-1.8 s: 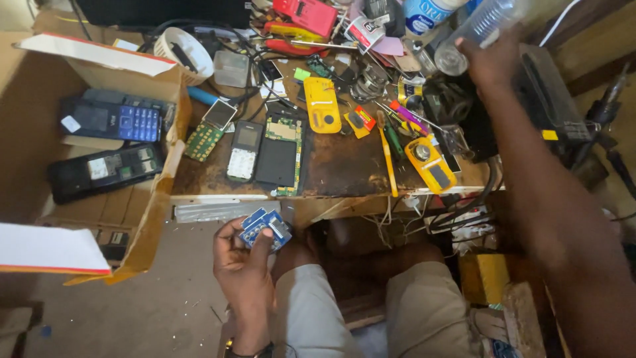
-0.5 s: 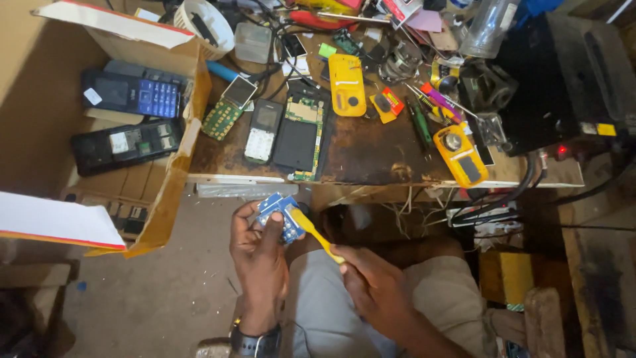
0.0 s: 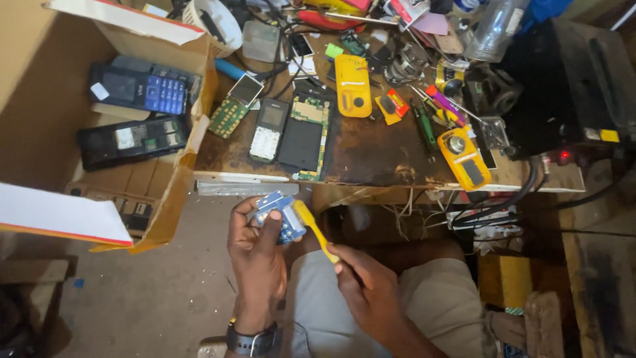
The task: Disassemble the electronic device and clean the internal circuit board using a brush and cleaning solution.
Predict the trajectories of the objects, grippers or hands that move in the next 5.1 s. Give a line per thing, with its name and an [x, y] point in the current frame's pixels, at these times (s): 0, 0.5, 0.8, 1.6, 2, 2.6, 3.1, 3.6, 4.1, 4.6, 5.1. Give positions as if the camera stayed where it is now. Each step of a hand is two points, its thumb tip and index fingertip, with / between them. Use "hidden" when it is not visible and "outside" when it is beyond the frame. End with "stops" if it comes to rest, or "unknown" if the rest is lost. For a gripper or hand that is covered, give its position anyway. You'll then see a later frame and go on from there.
yellow toothbrush: [317, 232] [313, 250] [315, 251] [332, 254] [330, 250] [335, 241] [307, 235] [304, 232] [325, 253] [313, 249] [307, 256]
left hand: [274, 211]/[261, 204] [269, 212]/[254, 202] [271, 211]/[257, 202] [268, 212]/[249, 204] [270, 213]/[251, 204] [267, 211]/[248, 203] [273, 215]/[261, 205] [270, 214]/[262, 206] [261, 210]/[247, 207] [263, 210]/[251, 215] [268, 211]/[257, 216]
right hand: [342, 268]/[331, 249] [340, 287]/[325, 264] [339, 284]/[327, 264] [356, 292]/[346, 272] [353, 286]/[342, 266] [358, 276]/[349, 257] [335, 270]/[323, 255] [329, 268]/[319, 249] [351, 287]/[342, 271] [341, 283]/[329, 268] [346, 289]/[329, 273]

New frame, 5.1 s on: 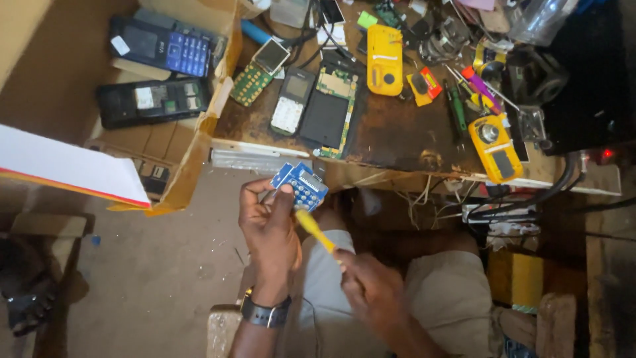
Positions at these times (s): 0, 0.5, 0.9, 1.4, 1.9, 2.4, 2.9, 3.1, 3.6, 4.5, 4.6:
blue circuit board: [300, 186] [300, 186] [311, 195] [310, 191] [320, 191] [297, 188] [300, 184] [300, 185] [315, 187] [307, 189] [311, 190]
yellow toothbrush: [320, 236] [354, 225] [314, 233] [317, 219] [327, 210] [310, 239] [336, 225] [335, 225] [321, 225] [344, 227] [343, 227]
left hand: [285, 187]/[273, 191] [279, 186]/[273, 183] [283, 187]/[299, 176] [289, 190]/[297, 180] [299, 194]/[315, 185] [275, 183]/[282, 172] [274, 183]/[282, 168] [274, 184]/[283, 170] [288, 187]/[298, 173] [273, 186]/[292, 177] [275, 186]/[294, 178]
right hand: [356, 272]/[341, 254] [369, 263]/[363, 247] [344, 265]/[330, 247] [343, 253]/[335, 234] [350, 245]/[341, 226] [340, 271]/[329, 256] [355, 261]/[350, 244] [354, 260]/[349, 243] [345, 262]/[332, 241] [362, 265]/[358, 245] [362, 265]/[358, 245]

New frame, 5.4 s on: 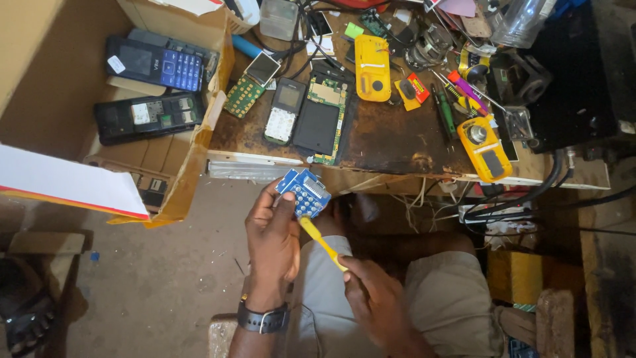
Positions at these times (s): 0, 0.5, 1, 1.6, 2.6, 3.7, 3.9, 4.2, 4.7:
blue circuit board: [304, 193] [304, 194] [304, 194] [303, 193] [325, 202] [332, 211] stops
yellow toothbrush: [325, 245] [327, 243] [365, 228] [328, 245] [389, 198] [377, 202] [374, 200] [371, 191] [369, 192]
left hand: [289, 193]/[291, 180] [291, 195]/[292, 181] [289, 193]/[291, 180] [290, 193]/[291, 182] [309, 199]/[315, 183] [344, 216]/[332, 211] stops
right hand: [352, 275]/[344, 260] [354, 274]/[347, 257] [378, 263]/[376, 242] [352, 275]/[345, 257] [362, 226]/[366, 219] [352, 221]/[360, 227] [351, 219]/[358, 225] [346, 220]/[355, 228] [348, 219]/[356, 222]

